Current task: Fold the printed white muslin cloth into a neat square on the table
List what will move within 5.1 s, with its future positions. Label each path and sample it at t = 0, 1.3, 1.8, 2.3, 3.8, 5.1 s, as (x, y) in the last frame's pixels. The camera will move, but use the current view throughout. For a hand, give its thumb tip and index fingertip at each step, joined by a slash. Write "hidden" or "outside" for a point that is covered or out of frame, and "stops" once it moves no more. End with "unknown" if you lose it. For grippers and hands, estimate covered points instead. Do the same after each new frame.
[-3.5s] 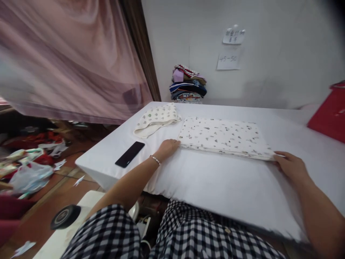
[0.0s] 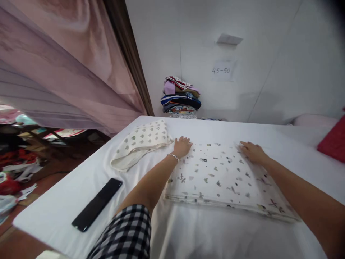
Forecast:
left hand: (190, 144)/(190, 142) (202, 142)/(198, 143) (202, 142)/(198, 140) (204, 148)/(199, 141) (201, 147)/(196, 140) (217, 200)/(217, 194)
right hand: (242, 147)/(240, 144) (220, 143)/(223, 146) (218, 143)/(224, 146) (216, 143)/(218, 141) (246, 155)/(246, 147) (252, 201)/(242, 196)

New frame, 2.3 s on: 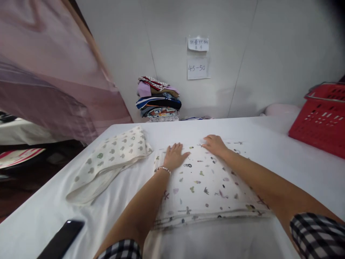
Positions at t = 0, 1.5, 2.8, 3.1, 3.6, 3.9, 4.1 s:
printed white muslin cloth: (206, 181) (206, 181) (213, 188) (213, 185) (212, 185) stops
left hand: (189, 153)/(183, 145) (185, 153)/(180, 145) (207, 217)/(207, 208) (208, 211)/(208, 205) (207, 208)/(206, 210) (208, 211)/(205, 211) (208, 213)/(206, 213)
right hand: (201, 145)/(203, 142) (232, 153)/(230, 145) (244, 209)/(233, 203) (241, 210)/(232, 204) (244, 209)/(236, 206) (243, 210)/(235, 208) (243, 213)/(235, 209)

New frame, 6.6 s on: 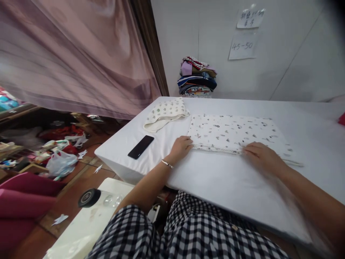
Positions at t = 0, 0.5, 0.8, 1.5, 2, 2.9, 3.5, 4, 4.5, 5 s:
left hand: (192, 145)/(194, 143) (193, 143)/(194, 145) (193, 143)/(194, 145) (192, 143)/(193, 146) (191, 142)/(192, 145) (192, 148)/(194, 145) (192, 147)/(193, 144) (191, 145)/(192, 146) (187, 146)/(190, 144) (203, 136)/(203, 130)
right hand: (245, 152)/(241, 152) (210, 146)/(209, 148) (213, 145)/(211, 149) (214, 145)/(211, 147) (212, 147)/(210, 148) (211, 151)/(209, 149) (212, 148)/(209, 148) stops

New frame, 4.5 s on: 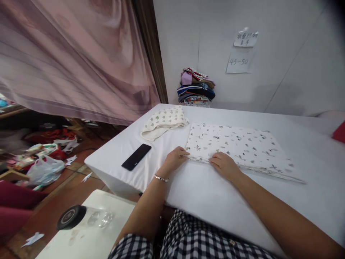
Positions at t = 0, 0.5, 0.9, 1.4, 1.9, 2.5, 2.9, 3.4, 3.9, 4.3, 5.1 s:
printed white muslin cloth: (235, 147) (239, 149) (237, 148) (228, 142) (228, 142) (228, 142) (228, 142) (225, 143) stops
left hand: (187, 158)/(189, 156) (204, 147)/(204, 141) (203, 151)/(201, 144) (204, 151)/(201, 143) (205, 151)/(201, 143) (203, 151)/(201, 142) (202, 149)/(200, 142) (197, 140)/(193, 135) (193, 143)/(188, 137) stops
right hand: (211, 161)/(209, 164) (210, 161)/(208, 163) (212, 161)/(208, 163) (200, 132)/(197, 132) (188, 130)/(190, 126) (196, 137)/(197, 132) (203, 153)/(205, 144) (289, 158)/(291, 160) (283, 163)/(293, 169) (285, 167)/(302, 178) (284, 167)/(303, 176)

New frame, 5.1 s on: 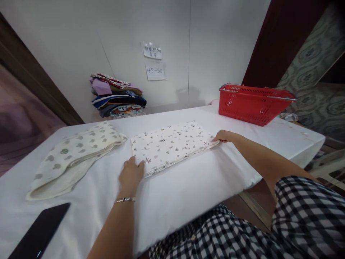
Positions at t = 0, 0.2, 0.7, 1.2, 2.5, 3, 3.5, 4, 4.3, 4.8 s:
left hand: (142, 160)/(133, 157) (142, 160)/(133, 157) (141, 161)/(130, 160) (140, 162)/(130, 158) (138, 137)/(131, 138) (138, 135)/(135, 135) (151, 137)/(146, 132) (151, 137)/(144, 134) (150, 141)/(143, 138) (150, 141)/(144, 137)
right hand: (211, 142)/(219, 142) (211, 143)/(219, 143) (211, 143)/(218, 143) (212, 144)/(215, 142) (192, 121)/(194, 121) (192, 122)/(193, 121) (177, 128)/(175, 124) (172, 133)/(171, 128) (170, 135)/(170, 130) (155, 141)/(155, 135)

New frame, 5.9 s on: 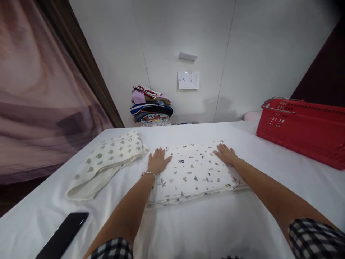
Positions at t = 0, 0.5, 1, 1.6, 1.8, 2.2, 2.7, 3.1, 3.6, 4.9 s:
printed white muslin cloth: (193, 170) (193, 170) (193, 170) (203, 182) stops
left hand: (170, 156)/(165, 150) (174, 174)/(170, 163) (155, 176)/(155, 171) (148, 204)/(148, 205) (151, 206)/(150, 206) (149, 204)/(150, 204) (148, 205)/(150, 205) (150, 205)/(151, 205) (151, 210)/(153, 202) (146, 209)/(152, 203)
right hand: (215, 151)/(217, 147) (234, 171)/(228, 167) (233, 170)/(230, 167) (183, 200)/(179, 200) (165, 200)/(163, 202) (156, 200)/(155, 206) (153, 203)/(155, 207) (155, 200)/(156, 202) (156, 200)/(156, 203) (155, 203)/(156, 207)

